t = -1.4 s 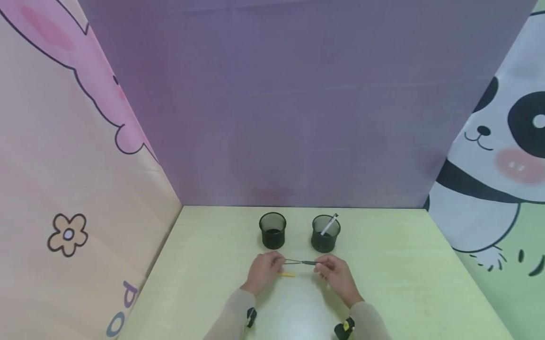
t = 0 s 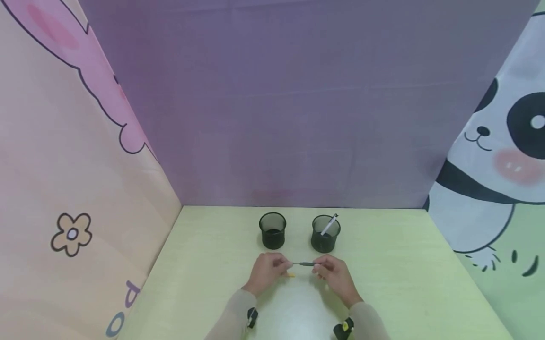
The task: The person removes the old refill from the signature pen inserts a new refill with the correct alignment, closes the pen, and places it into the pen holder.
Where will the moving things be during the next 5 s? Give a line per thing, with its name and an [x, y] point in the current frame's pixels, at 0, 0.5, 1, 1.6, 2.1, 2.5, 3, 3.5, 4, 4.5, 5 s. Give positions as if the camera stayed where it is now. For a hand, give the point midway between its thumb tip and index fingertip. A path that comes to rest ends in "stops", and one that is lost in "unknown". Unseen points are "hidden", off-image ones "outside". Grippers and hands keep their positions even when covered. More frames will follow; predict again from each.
yellow pen barrel: [289, 276] [289, 276] [282, 276] [282, 262] [284, 262] [286, 264] [290, 266] stops
left hand: [293, 265] [285, 261] [283, 275] [281, 263] [282, 263] [285, 264] [289, 265] stops

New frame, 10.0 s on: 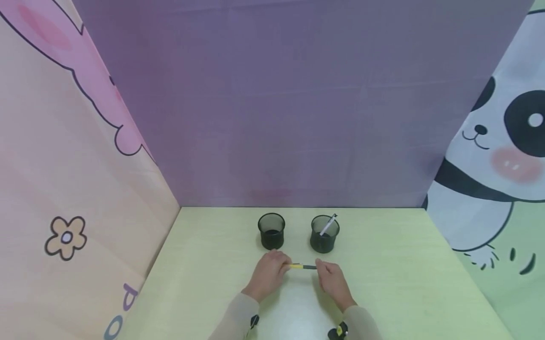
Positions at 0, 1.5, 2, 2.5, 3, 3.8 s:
black pen grip section: [312, 267] [312, 274] [316, 276] [323, 273] [323, 260] [337, 229]
yellow pen barrel: [295, 266] [297, 270] [294, 271] [301, 260] [333, 243] [359, 228]
left hand: [292, 265] [294, 268] [286, 268] [270, 264] [268, 269] [268, 269]
right hand: [321, 268] [305, 273] [311, 276] [316, 270] [326, 256] [346, 226]

